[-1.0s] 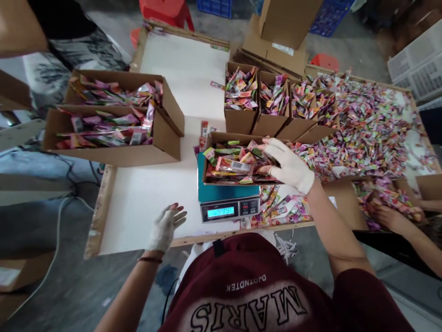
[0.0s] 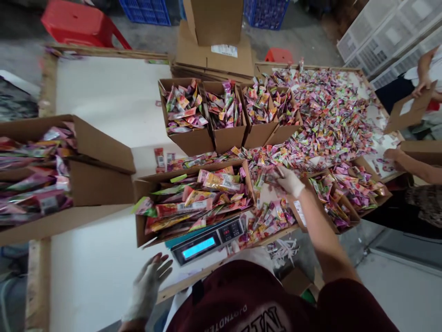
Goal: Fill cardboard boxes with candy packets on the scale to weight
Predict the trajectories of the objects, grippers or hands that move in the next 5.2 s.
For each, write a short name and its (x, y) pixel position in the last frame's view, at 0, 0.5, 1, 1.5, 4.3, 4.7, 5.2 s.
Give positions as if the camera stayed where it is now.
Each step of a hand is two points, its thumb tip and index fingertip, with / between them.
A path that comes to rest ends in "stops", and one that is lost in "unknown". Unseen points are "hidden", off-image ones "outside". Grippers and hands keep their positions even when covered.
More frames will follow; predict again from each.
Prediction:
open cardboard box of candy: (195, 201) (195, 201) (195, 201) (195, 201) (35, 262) (25, 266) (9, 272)
open cardboard box of candy: (186, 113) (186, 113) (186, 113) (186, 113) (182, 118) (146, 129) (194, 199)
left hand: (160, 259)/(160, 257) (145, 282)/(146, 276) (150, 293)/(151, 290) (158, 279)/(160, 273) outside unknown
right hand: (269, 175)/(270, 172) (226, 201)/(212, 163) (230, 231)/(229, 215) (263, 203)/(263, 194) (157, 123)/(166, 123) (167, 141)/(167, 135) (232, 226)/(219, 228)

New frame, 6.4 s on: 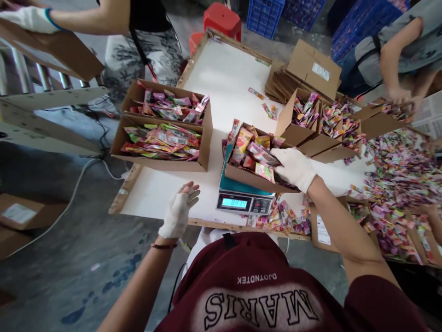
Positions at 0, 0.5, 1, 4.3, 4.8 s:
open cardboard box of candy: (161, 144) (160, 140) (165, 114) stops
small bunch of candy packets: (266, 155) (333, 159) (283, 155) hidden hidden
left hand: (189, 187)/(193, 184) (182, 147)/(186, 148) (189, 158)/(189, 163) unknown
right hand: (275, 165)/(270, 158) (337, 169)/(336, 154) (291, 166)/(283, 163) unknown

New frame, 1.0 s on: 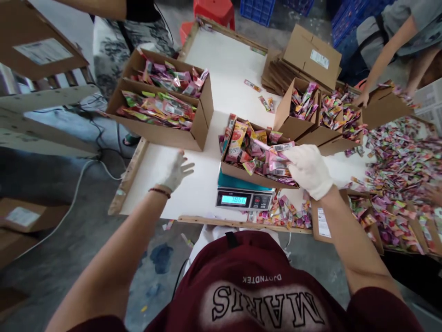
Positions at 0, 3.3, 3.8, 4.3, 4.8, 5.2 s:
open cardboard box of candy: (258, 154) hidden hidden hidden hidden (167, 148)

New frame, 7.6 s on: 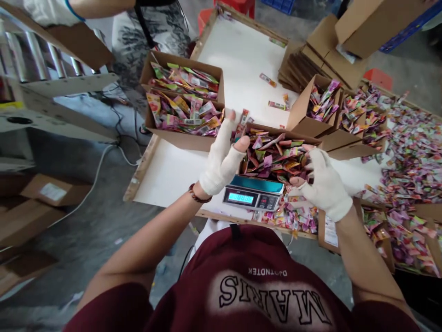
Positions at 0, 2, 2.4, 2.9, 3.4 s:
bunch of candy packets: hidden (284, 158) (357, 171) (332, 155) (393, 172)
left hand: (247, 144)/(238, 110) (259, 213)/(255, 176) (228, 169)/(232, 162) (271, 172)/(269, 149) (277, 158)/(282, 139)
right hand: (289, 179)/(300, 147) (290, 154)/(281, 155) (363, 170)/(360, 168) (331, 158)/(329, 154) (392, 175)/(385, 189)

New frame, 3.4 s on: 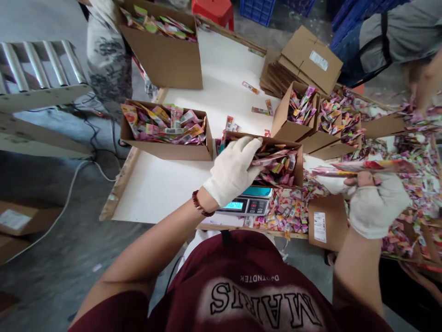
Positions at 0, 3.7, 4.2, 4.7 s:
open cardboard box of candy: (296, 112) (258, 157) (260, 160) (260, 160)
right hand: (362, 171)/(358, 184) (273, 193)/(268, 187) unknown

